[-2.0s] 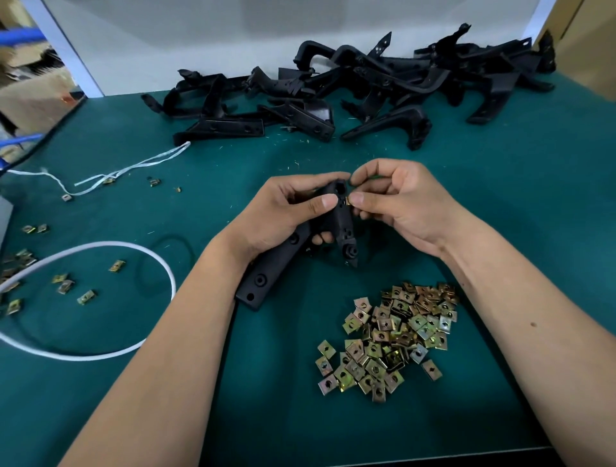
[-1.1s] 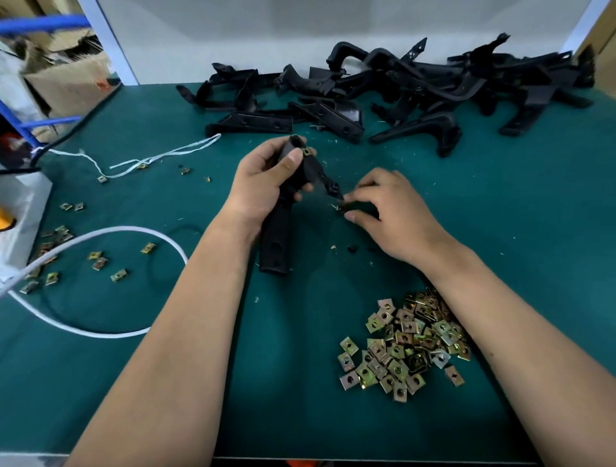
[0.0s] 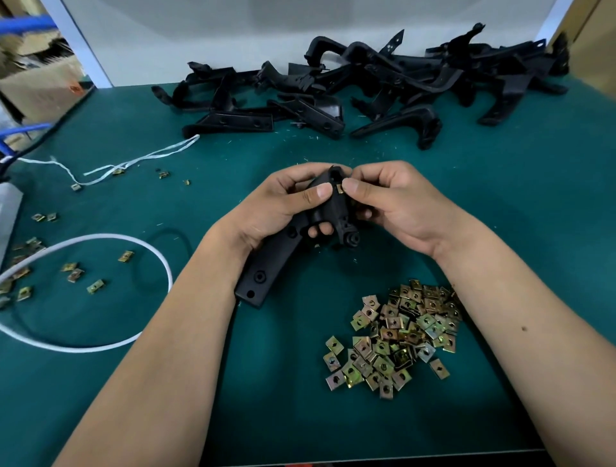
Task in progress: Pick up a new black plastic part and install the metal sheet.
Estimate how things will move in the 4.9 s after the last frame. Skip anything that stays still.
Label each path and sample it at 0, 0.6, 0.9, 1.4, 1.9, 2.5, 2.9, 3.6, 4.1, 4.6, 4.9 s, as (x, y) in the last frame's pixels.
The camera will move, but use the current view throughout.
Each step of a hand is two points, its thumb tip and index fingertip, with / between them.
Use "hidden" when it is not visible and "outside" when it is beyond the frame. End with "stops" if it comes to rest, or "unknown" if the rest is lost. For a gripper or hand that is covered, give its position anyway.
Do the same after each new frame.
black plastic bracket: (294, 229) (285, 203) (261, 193) (281, 217) (291, 222) (290, 222) (289, 221) (290, 223) (296, 225) (294, 229) (293, 230)
brass metal clip: (340, 189) (302, 150) (254, 142) (298, 158) (315, 167) (314, 166) (314, 166) (316, 168) (323, 171) (325, 175) (325, 177)
brass metal clip: hidden (322, 204) (322, 204) (352, 182) (349, 177) (344, 184) (346, 182) (339, 190) (346, 193) (347, 198) (347, 201)
left hand: (332, 188)/(346, 174) (296, 158)/(302, 166) (270, 149)/(268, 155) (311, 191)/(306, 180) (327, 201)/(322, 185) (326, 198)/(321, 184) (325, 200)/(322, 185) (328, 202)/(325, 186) (337, 208)/(330, 187) (337, 212)/(333, 192) (332, 212)/(335, 197)
right hand: (343, 187)/(345, 198) (355, 175)/(346, 187) (325, 211)/(318, 189) (354, 184)/(353, 176) (356, 177)/(347, 183) (351, 183)/(339, 188) (352, 187)/(341, 172) (346, 196)/(340, 183) (348, 191)/(347, 175) (349, 194)/(353, 180) (347, 197)/(353, 184)

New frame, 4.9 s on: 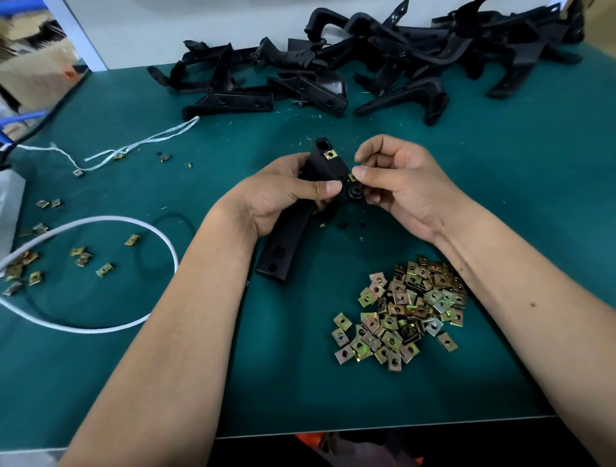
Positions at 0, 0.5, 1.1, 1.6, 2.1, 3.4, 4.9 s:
black plastic bracket: (298, 209) (291, 204) (63, 258) (307, 209) (323, 195) (322, 207) (341, 197)
brass metal clip: (330, 154) (320, 148) (55, 192) (335, 144) (343, 131) (353, 147) (354, 135)
brass metal clip: (352, 178) (345, 172) (161, 210) (125, 217) stops
brass metal clip: hidden hidden hidden (377, 275) (370, 276) (378, 167) (378, 155)
left hand: (338, 190)/(340, 175) (334, 193)/(324, 172) (90, 213)/(81, 214) (349, 177)/(335, 170) (354, 158)/(347, 155) (362, 185)/(357, 169) (361, 152)/(351, 137)
right hand: (352, 174)/(359, 161) (345, 170)/(352, 154) (156, 210)/(157, 209) (388, 238)/(381, 234) (369, 275)/(369, 270) (387, 171)/(384, 163) (372, 170)/(376, 162)

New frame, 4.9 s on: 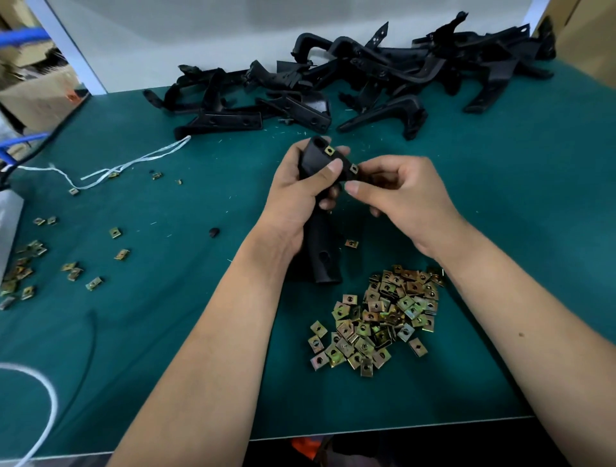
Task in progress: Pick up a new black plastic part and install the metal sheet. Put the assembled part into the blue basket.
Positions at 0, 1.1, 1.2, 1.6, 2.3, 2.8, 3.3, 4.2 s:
black plastic bracket: (320, 210) (396, 190) (511, 201) outside hidden hidden hidden hidden
black plastic bracket: (396, 108) (396, 108) (396, 108) (396, 108) (396, 108) (394, 100) (297, 122) (278, 156)
brass metal clip: (351, 244) (351, 244) (351, 244) (351, 244) (351, 244) (351, 244) (351, 244) (331, 188)
left hand: (337, 168)/(328, 154) (438, 122)/(432, 114) (584, 107)/(577, 94) outside outside (368, 144)/(370, 140) (321, 126)/(306, 140) (286, 140)/(285, 149)
right hand: (348, 184)/(351, 176) (435, 164)/(457, 178) (560, 156)/(563, 175) outside outside (386, 138)/(387, 118) (351, 185)/(339, 181) (337, 199)/(340, 190)

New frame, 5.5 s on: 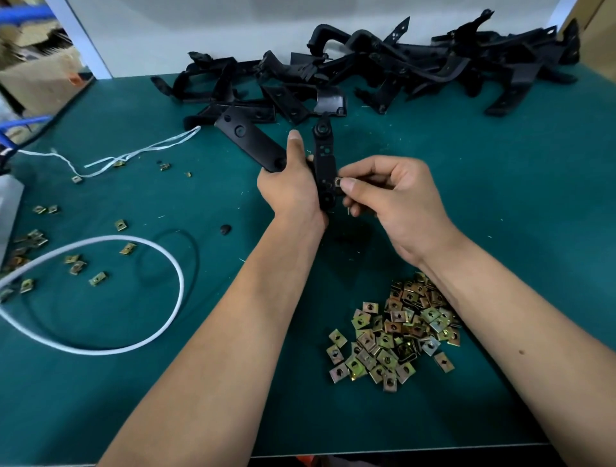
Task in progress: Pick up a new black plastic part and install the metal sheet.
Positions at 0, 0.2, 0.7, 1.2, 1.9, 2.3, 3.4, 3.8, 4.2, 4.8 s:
black plastic bracket: (294, 168) (291, 167) (304, 166) (298, 165) (257, 165) (273, 163) (309, 174) (311, 174) (324, 172) (555, 95)
brass metal clip: (338, 182) (335, 182) (338, 190) (329, 191) (293, 183) (305, 181) (342, 193) (343, 195) (353, 202) hidden
brass metal clip: (338, 338) (338, 338) (338, 338) (338, 338) (335, 336) (342, 173) (359, 162) (358, 163) (355, 168) hidden
left hand: (299, 137)/(299, 161) (295, 137)/(296, 160) (303, 136)/(304, 158) (293, 136)/(295, 153) (254, 140)/(250, 164) (282, 144)/(274, 162) (312, 149)/(310, 166) (314, 151)/(314, 166) (320, 153)/(314, 168) (581, 60)/(579, 66)
right hand: (343, 186)/(338, 180) (341, 188)/(338, 180) (339, 191)/(346, 160) (331, 192)/(348, 174) (336, 341)/(324, 328) (348, 180)/(341, 173) (362, 165)/(362, 167) (359, 167)/(361, 171) (359, 171)/(360, 177) (574, 122)/(550, 142)

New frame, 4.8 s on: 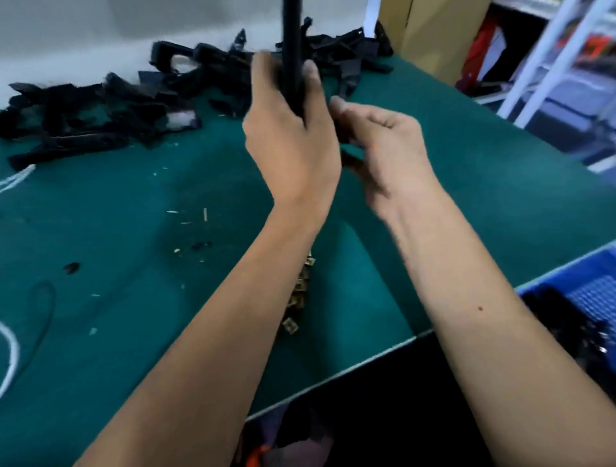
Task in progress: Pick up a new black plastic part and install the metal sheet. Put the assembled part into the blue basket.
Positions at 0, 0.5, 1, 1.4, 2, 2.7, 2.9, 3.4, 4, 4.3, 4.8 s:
black plastic bracket: (294, 91) outside outside hidden hidden hidden hidden hidden hidden hidden hidden
black plastic bracket: hidden hidden hidden hidden hidden (205, 103) (204, 105) (139, 177) (153, 183) (154, 181) (166, 184)
black plastic bracket: hidden hidden hidden hidden (246, 24) (224, 50) (158, 114) stops
brass metal clip: hidden hidden hidden hidden hidden hidden hidden hidden (214, 270) (206, 191) (204, 184)
left hand: (299, 63)/(294, 68) outside (597, 353)/(601, 358) (530, 156)/(560, 147) (243, 111)/(223, 92) (207, 119)/(204, 127) (209, 101)/(210, 119) (123, 173)/(117, 170) (173, 173)/(144, 163) (184, 185)/(159, 161) (193, 180)/(174, 160)
right hand: (331, 108)/(326, 126) outside (611, 382)/(610, 383) (538, 161)/(532, 157) (253, 117)/(259, 44) (223, 138)/(215, 104) (213, 139)/(207, 113) (187, 192)/(183, 140) (206, 271)/(210, 269) (211, 194)/(205, 190) (206, 185)/(205, 164)

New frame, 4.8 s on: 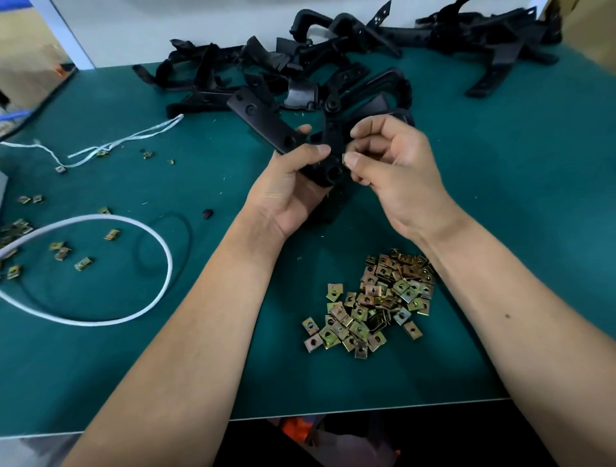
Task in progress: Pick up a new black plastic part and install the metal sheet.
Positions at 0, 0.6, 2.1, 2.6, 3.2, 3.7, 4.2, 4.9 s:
black plastic bracket: (303, 152) (305, 151) (283, 145) (300, 157) (310, 157) (319, 161) (325, 156) outside
brass metal clip: (345, 159) (347, 162) (320, 160) (331, 169) (341, 175) (352, 180) (361, 178) hidden
brass metal clip: hidden hidden (369, 255) (353, 150) (358, 142) (356, 147) (366, 145) hidden
left hand: (331, 153)/(315, 129) (335, 156)/(314, 134) (316, 155)/(293, 132) (324, 143)/(320, 137) (336, 151)/(330, 142) (349, 159)/(332, 152) (358, 157)/(336, 144) outside
right hand: (346, 160)/(353, 138) (346, 164)/(364, 144) (366, 258)/(363, 249) (356, 155)/(352, 144) (361, 133)/(360, 155) (361, 136)/(361, 161) (372, 146)/(367, 164) outside

